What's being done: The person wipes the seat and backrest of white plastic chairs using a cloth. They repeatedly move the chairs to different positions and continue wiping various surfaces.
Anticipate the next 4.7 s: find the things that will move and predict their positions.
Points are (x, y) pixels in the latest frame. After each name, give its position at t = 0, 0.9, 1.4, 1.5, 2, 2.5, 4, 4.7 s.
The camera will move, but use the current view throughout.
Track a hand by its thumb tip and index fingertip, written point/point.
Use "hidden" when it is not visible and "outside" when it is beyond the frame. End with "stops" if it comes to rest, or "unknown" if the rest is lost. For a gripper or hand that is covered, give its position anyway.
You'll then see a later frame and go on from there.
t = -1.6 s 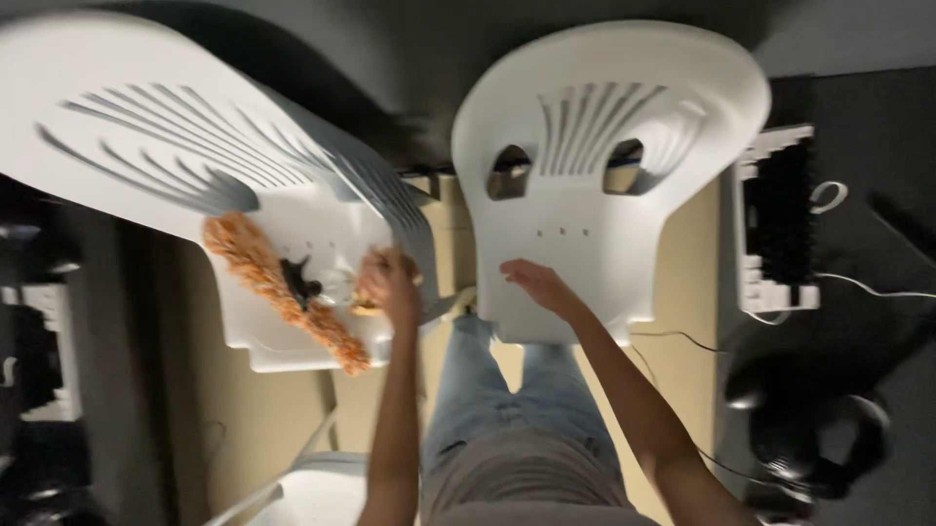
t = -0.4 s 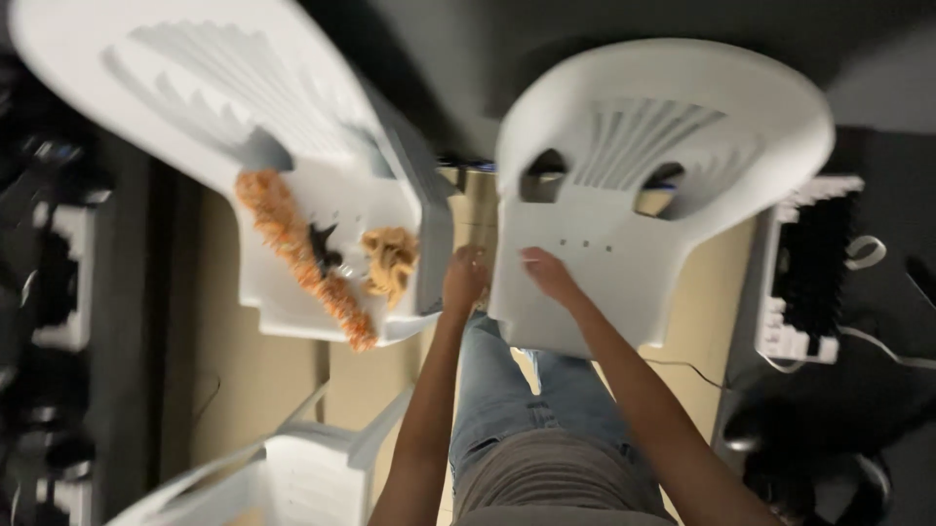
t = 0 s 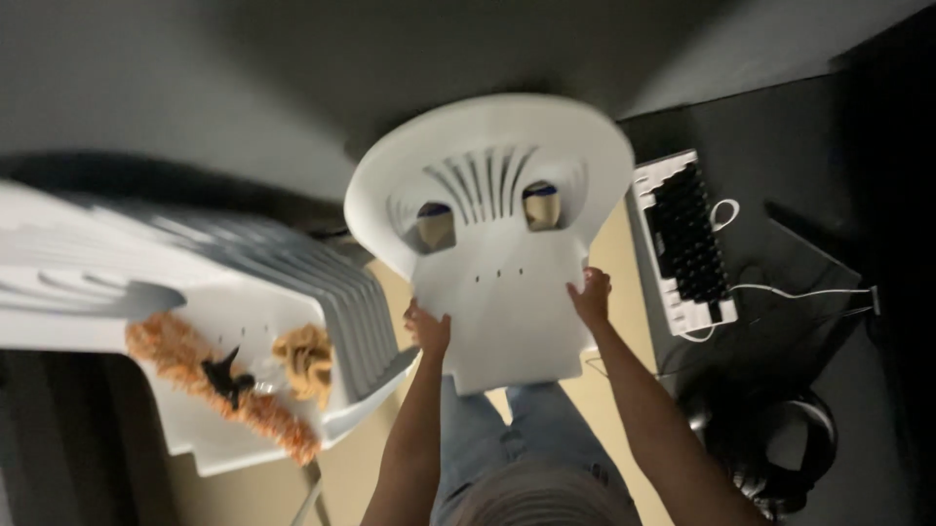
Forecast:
white plastic chair: (497, 260) (495, 255) (494, 262) (492, 261) (499, 275) (522, 367) outside outside
left hand: (449, 316)/(410, 299) (442, 305)/(420, 304) (436, 311)/(420, 306) (432, 310)/(414, 308) (429, 323)/(407, 322) (421, 398)/(415, 396) outside outside
right hand: (568, 283)/(585, 267) (562, 276)/(587, 273) (559, 276)/(585, 274) (558, 277)/(586, 273) (579, 294)/(601, 290) (619, 386)/(637, 369) outside outside

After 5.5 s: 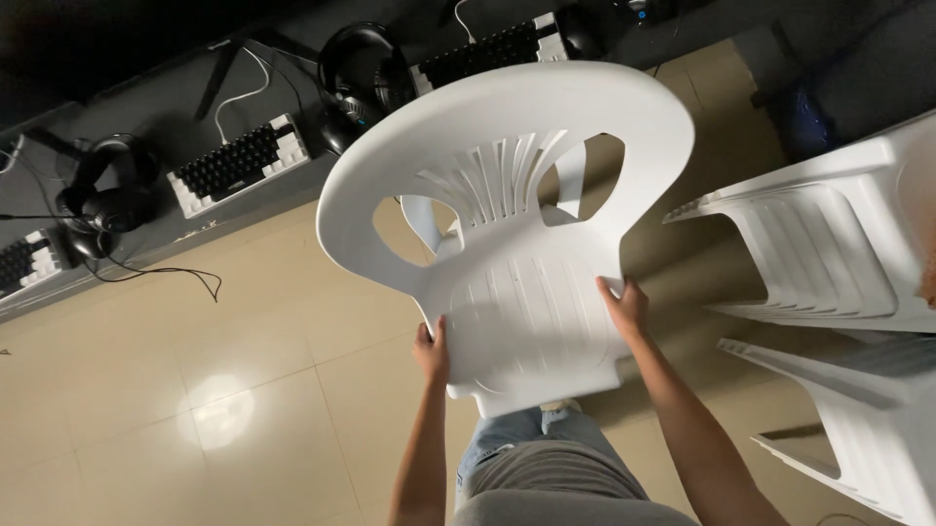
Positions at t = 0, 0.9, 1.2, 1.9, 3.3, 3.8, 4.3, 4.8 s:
left hand: (441, 318)/(438, 332) (462, 302)/(453, 308) (460, 306)/(451, 312) (535, 308)/(531, 304) outside outside outside outside
right hand: (597, 279)/(613, 281) (571, 273)/(591, 262) (564, 279)/(585, 265) (569, 326)/(581, 310) outside outside outside outside

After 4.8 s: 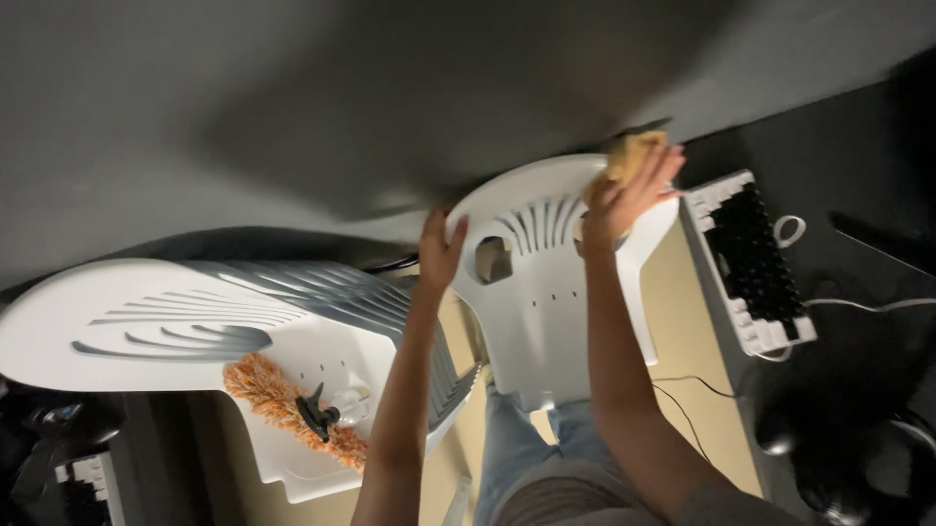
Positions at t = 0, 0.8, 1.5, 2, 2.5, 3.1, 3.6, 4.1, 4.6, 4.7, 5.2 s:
tan cleaning cloth: (629, 164) (455, 210) (478, 287) (561, 283) (510, 368) (532, 311) (594, 325) (620, 259) (570, 186) (522, 188) (519, 236)
left hand: (465, 217)/(456, 202) (413, 236)/(438, 218) (491, 317)/(471, 299) (499, 339)/(480, 315) (509, 346)/(489, 323) (534, 374)/(524, 339) (536, 372)/(529, 336) (564, 332)/(552, 301) (541, 235)/(531, 200) (518, 224)/(502, 196) (510, 263)/(492, 237)
right hand: (617, 176)/(657, 146) (429, 243)/(441, 219) (475, 317)/(483, 289) (559, 285)/(579, 257) (507, 384)/(503, 359) (540, 343)/(550, 314) (598, 344)/(597, 310) (623, 270)/(613, 253) (555, 192)/(543, 174) (511, 196)/(499, 182) (510, 237)/(481, 233)

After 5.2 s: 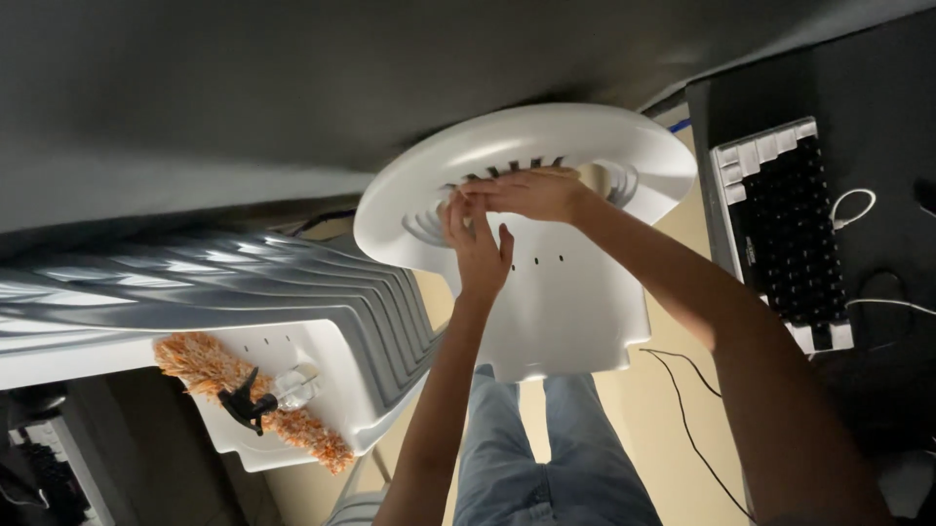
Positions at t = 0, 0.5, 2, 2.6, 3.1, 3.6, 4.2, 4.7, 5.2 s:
white plastic chair: (535, 245) (535, 245) (535, 245) (535, 245) (545, 234) (542, 249) (531, 254) (529, 252) (540, 284)
tan cleaning cloth: (515, 187) (529, 202) (300, 377) (321, 387) stops
left hand: (501, 224)/(478, 192) (512, 263)/(493, 223) (316, 430)/(277, 411) (463, 365)/(450, 337) (496, 302)/(459, 283) (490, 304)/(462, 295) (488, 306)/(453, 301) (475, 316)/(435, 306) (463, 369)/(439, 352)
right hand: (503, 189)/(465, 184) (522, 207)/(490, 204) (324, 400)/(312, 367) (496, 342)/(499, 315) (627, 265)/(657, 247) (616, 281)/(650, 262) (601, 291)/(628, 269) (607, 297)/(630, 277) (641, 337)/(674, 307)

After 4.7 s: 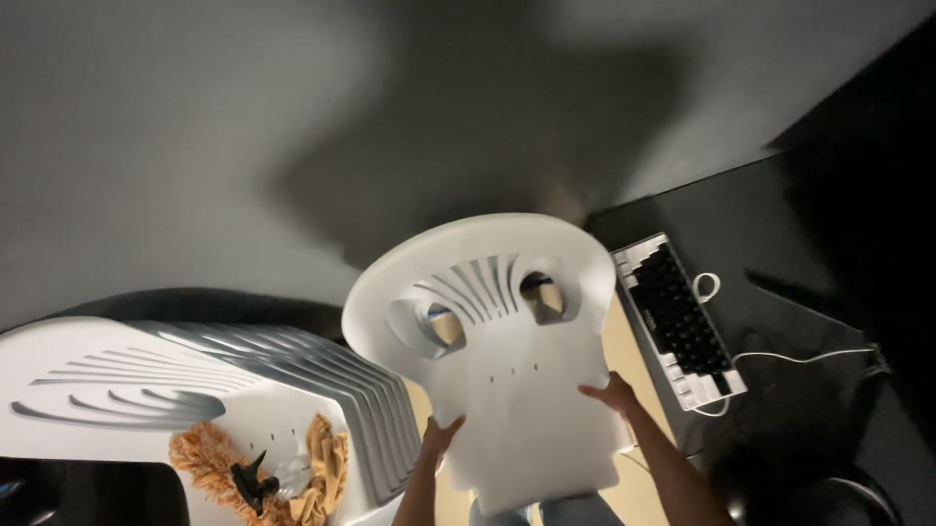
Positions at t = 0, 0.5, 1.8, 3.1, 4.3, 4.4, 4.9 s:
white plastic chair: (509, 354) (515, 363) outside outside outside outside outside
left hand: (467, 413)/(431, 412) (456, 441)/(435, 434) outside outside outside outside outside
right hand: (578, 391)/(597, 377) (601, 406)/(627, 386) outside outside outside outside outside

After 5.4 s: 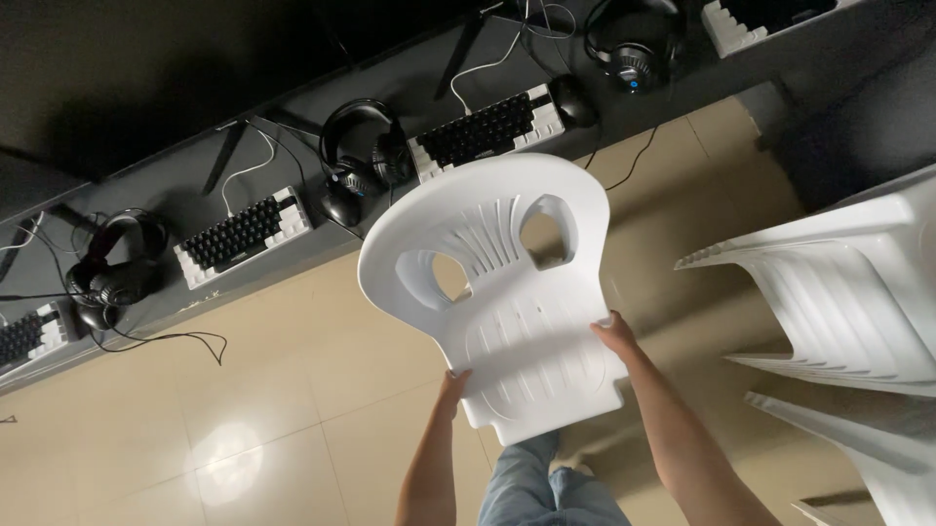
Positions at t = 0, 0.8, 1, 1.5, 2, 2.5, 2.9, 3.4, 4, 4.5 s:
left hand: (473, 365)/(461, 363) (551, 382)/(552, 376) (579, 366)/(585, 359) (753, 400)/(745, 396) outside outside outside outside outside outside
right hand: (588, 325)/(606, 312) (585, 375)/(594, 358) (626, 368)/(635, 354) (795, 444)/(794, 431) outside outside outside outside outside outside

